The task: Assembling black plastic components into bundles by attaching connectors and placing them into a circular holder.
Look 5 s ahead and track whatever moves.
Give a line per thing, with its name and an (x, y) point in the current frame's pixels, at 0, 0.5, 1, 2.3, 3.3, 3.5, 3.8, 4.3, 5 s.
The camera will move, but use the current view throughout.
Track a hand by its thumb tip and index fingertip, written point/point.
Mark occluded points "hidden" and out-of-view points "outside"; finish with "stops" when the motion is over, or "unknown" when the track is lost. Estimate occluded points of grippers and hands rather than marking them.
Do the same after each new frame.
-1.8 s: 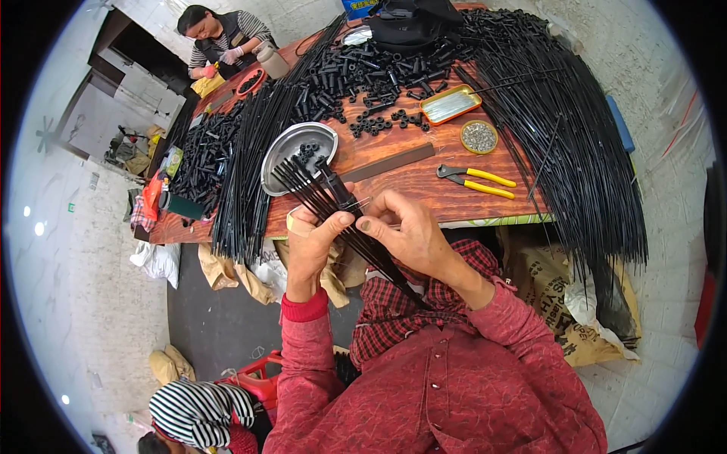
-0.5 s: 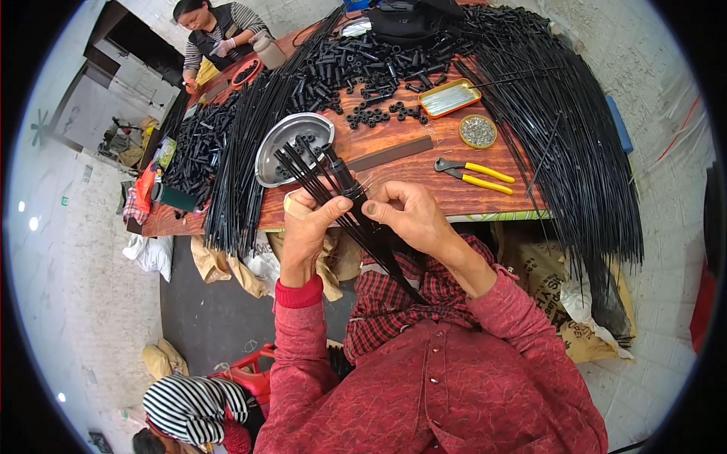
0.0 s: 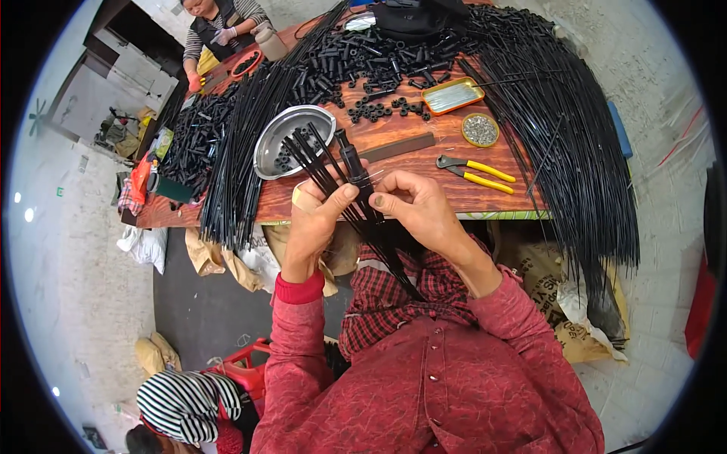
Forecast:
bundle of black ribs with connector: (353, 191) (356, 194) (348, 198) (347, 191) (338, 194) (343, 191) stops
left hand: (357, 186)/(359, 163) (359, 189)/(361, 167) (355, 194)/(356, 169) (352, 190)/(350, 166) (343, 193)/(342, 162) (352, 192)/(347, 161) stops
right hand: (373, 197)/(377, 199) (370, 199)/(378, 202) (366, 203)/(377, 208) (365, 195)/(375, 208) (352, 206)/(369, 201) (357, 192)/(373, 192) (370, 181)/(376, 191) (364, 203)/(374, 196) (365, 204)/(372, 196)

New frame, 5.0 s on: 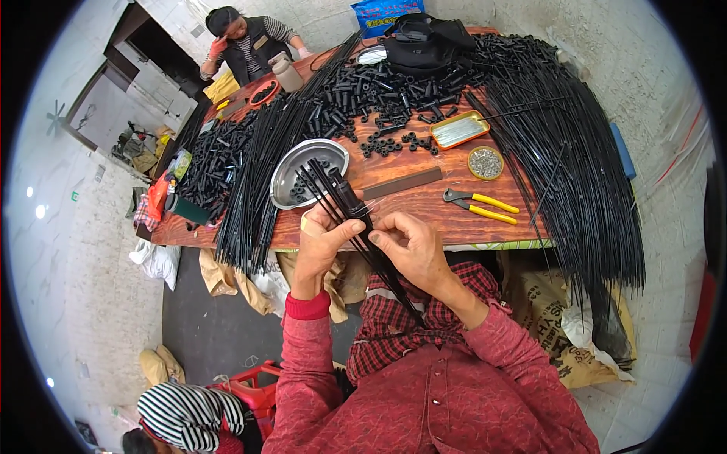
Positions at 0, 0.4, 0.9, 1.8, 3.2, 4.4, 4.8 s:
bundle of black ribs with connector: (353, 220) (354, 222) (351, 230) (354, 227) (214, 301) (307, 283) (335, 282)
left hand: (362, 224)/(355, 195) (363, 227)/(359, 197) (369, 235)/(363, 206) (363, 233)/(350, 193) (226, 294)/(201, 263) (325, 282)/(309, 253) (348, 285)/(340, 257)
right hand: (375, 236)/(381, 229) (373, 236)/(388, 242) (371, 246)/(385, 243) (370, 248)/(385, 240) (422, 315)/(414, 313) (429, 361)/(432, 354) (436, 372)/(439, 368)

